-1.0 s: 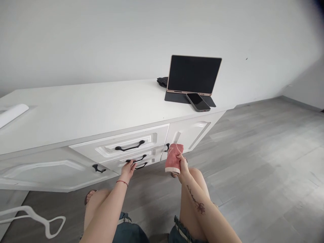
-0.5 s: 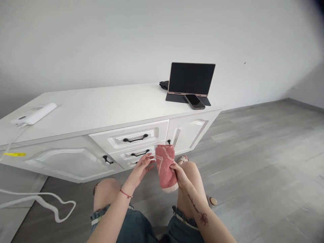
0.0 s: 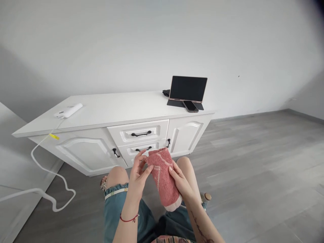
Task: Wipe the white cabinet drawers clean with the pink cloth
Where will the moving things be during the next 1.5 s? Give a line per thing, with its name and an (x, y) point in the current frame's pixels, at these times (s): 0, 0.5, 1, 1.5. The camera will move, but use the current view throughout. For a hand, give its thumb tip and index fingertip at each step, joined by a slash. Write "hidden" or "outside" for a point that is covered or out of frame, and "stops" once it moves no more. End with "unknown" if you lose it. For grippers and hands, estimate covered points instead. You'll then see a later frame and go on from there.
pink cloth: (165, 178) (155, 174) (155, 180) (158, 174)
left hand: (154, 164)/(148, 160) (141, 161)/(138, 159) (148, 164)/(151, 161) (155, 162)/(154, 160)
right hand: (168, 166)/(162, 160) (165, 166)/(162, 168) (157, 166)/(153, 163) (161, 164)/(162, 154)

